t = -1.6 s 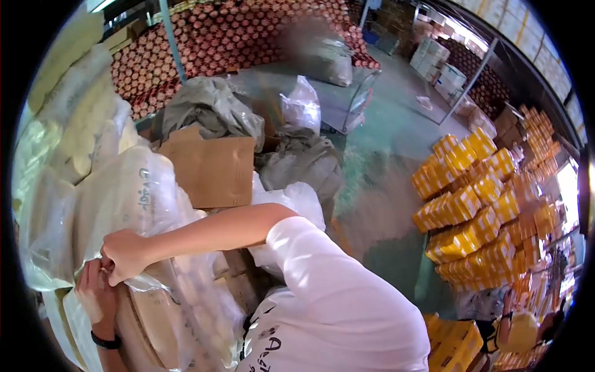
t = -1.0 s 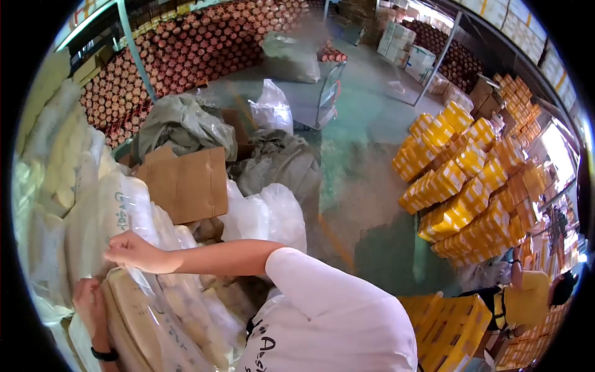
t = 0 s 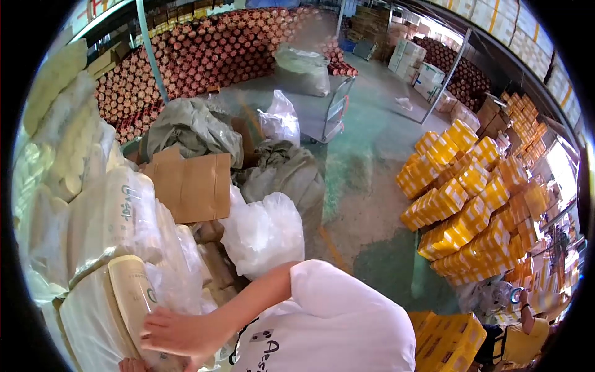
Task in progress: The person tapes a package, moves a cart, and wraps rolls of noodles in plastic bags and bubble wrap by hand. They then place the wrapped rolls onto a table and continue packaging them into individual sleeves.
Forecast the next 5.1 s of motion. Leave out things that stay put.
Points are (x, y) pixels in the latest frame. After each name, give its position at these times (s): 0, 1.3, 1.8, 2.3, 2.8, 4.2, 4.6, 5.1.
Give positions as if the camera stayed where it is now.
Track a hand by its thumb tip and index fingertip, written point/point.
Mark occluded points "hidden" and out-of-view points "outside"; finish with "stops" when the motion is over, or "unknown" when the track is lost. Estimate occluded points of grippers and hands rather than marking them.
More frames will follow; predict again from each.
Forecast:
wrapped noodle roll: (141, 307) (141, 307) (141, 307) (141, 307) (141, 307) (149, 320) (188, 316) (223, 299)
clear plastic bag around noodle bundle: (107, 321) (103, 316) (109, 329) (106, 340) (106, 339) (113, 331) stops
left hand: outside/(149, 367) outside outside outside (138, 370)/outside outside (216, 359)/(197, 356) outside
right hand: outside/(153, 344) outside/(166, 351) outside/(149, 370) (151, 371)/(152, 368) outside/(168, 371) (171, 323)/(164, 307) (202, 300)/(195, 298) (225, 275)/(195, 297)

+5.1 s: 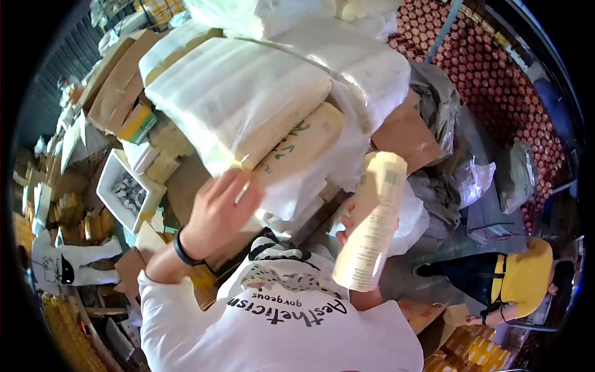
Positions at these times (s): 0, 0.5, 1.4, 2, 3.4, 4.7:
wrapped noodle roll: (372, 221) (378, 228) (351, 202) (441, 347) hidden hidden
wrapped noodle roll: (282, 121) (282, 121) (335, 150) (428, 239) hidden hidden
left hand: (255, 193)/(256, 183) (290, 202)/(265, 147) (343, 185)/(331, 108) (380, 305)/(401, 252) unknown
right hand: (401, 217)/(362, 193) (410, 226)/(367, 201) (379, 207)/(346, 181) (441, 364)/(453, 325) unknown

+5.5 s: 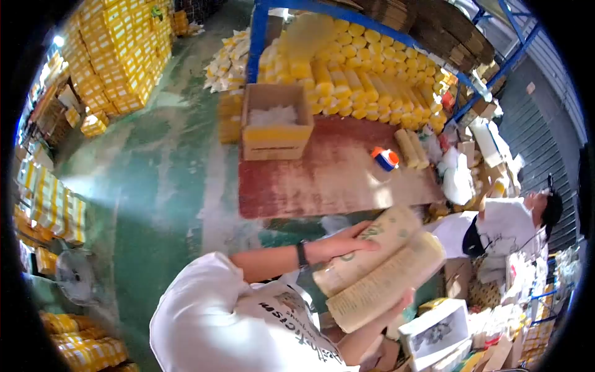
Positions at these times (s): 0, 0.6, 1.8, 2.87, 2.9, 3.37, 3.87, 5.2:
wrapped noodle roll: (386, 282) (428, 165) (417, 147) (439, 143) (439, 143) hidden hidden hidden
wrapped noodle roll: (368, 249) (413, 158) (408, 134) (421, 143) (421, 143) hidden hidden hidden
left hand: (375, 248)/(380, 226) (409, 160)/(402, 160) (408, 146)/(395, 135) (412, 186)/(410, 182) (408, 194)/(406, 189) (381, 287)/(378, 291) (369, 317)/(369, 316) unknown
right hand: (414, 291)/(403, 269) (432, 161)/(425, 164) (423, 155)/(422, 155) (408, 169)/(405, 159) (406, 174)/(402, 165) (374, 238)/(365, 234) (336, 301)/(327, 299) (122, 328)/(123, 325)

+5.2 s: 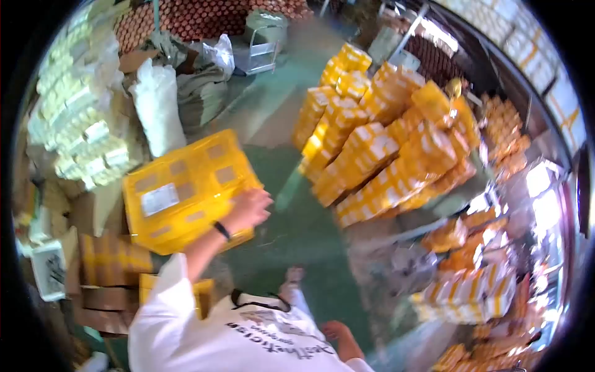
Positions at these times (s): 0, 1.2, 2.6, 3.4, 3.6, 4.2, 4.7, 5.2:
clear plastic bag around noodle bundle: hidden (120, 27) (92, 37) (82, 44) (77, 48) (70, 50) (68, 59) (64, 59)
left hand: (263, 214)/(264, 203) (195, 93)/(188, 94) (103, 86)/(101, 86) (86, 64)/(84, 69) (86, 65)/(84, 68) (85, 65)/(84, 68) (82, 67)/(81, 72) (77, 69)/(77, 75)
right hand: (321, 326)/(321, 328) (264, 106)/(265, 108) (90, 70)/(91, 68) (88, 72)/(88, 68) (87, 74)/(90, 69) (88, 74)/(89, 70) (84, 76)/(84, 75) (80, 81)/(79, 79)

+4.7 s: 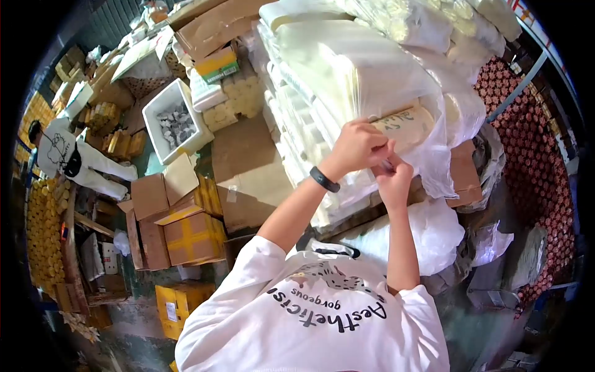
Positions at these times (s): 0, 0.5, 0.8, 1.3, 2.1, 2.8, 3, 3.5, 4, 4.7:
clear plastic bag around noodle bundle: (358, 84) (343, 48) (351, 31) (386, 47) (484, 159) hidden hidden hidden hidden hidden
grey platform cart: (491, 290) (491, 290) (491, 290) (491, 290) (491, 290) (491, 290) (491, 290) (499, 276) (496, 276) (478, 310)
left hand: (389, 142)/(372, 149) (368, 140)/(349, 155) (389, 130)/(368, 146) (431, 144)/(424, 145) (442, 318)/(449, 313) (477, 320)/(481, 315) (502, 305)/(504, 300) (509, 290)/(509, 286) (518, 291)/(518, 286) (491, 312)/(491, 307)
right hand: (368, 163)/(375, 153) (344, 175)/(350, 157) (365, 164)/(372, 158) (410, 166)/(413, 169) (425, 331)/(428, 327) (468, 345)/(467, 344) (500, 324)/(501, 323) (516, 298)/(514, 299) (518, 301)/(516, 301) (493, 337)/(493, 337)

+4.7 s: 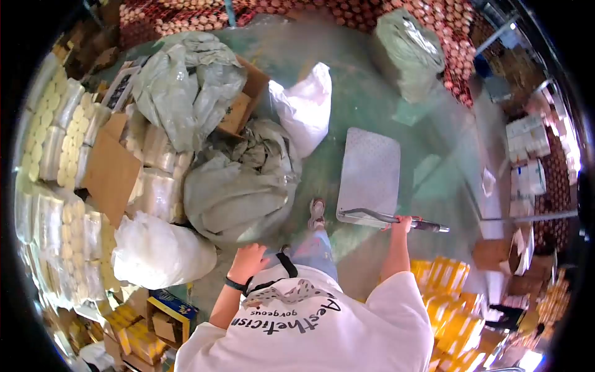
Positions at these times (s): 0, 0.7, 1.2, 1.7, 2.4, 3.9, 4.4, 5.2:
grey platform cart: (370, 179) (340, 269) (306, 302) (269, 304) (243, 306) (244, 328) (234, 322) (238, 305)
left hand: (267, 260)/(262, 253) (246, 345)/(243, 339) (229, 364)/(226, 354) (209, 364)/(214, 357) (192, 361)/(190, 366) outside outside outside
right hand: (408, 215)/(405, 217) (320, 329)/(315, 327) (253, 363)/(257, 358) outside outside outside outside (287, 365)/(284, 363)

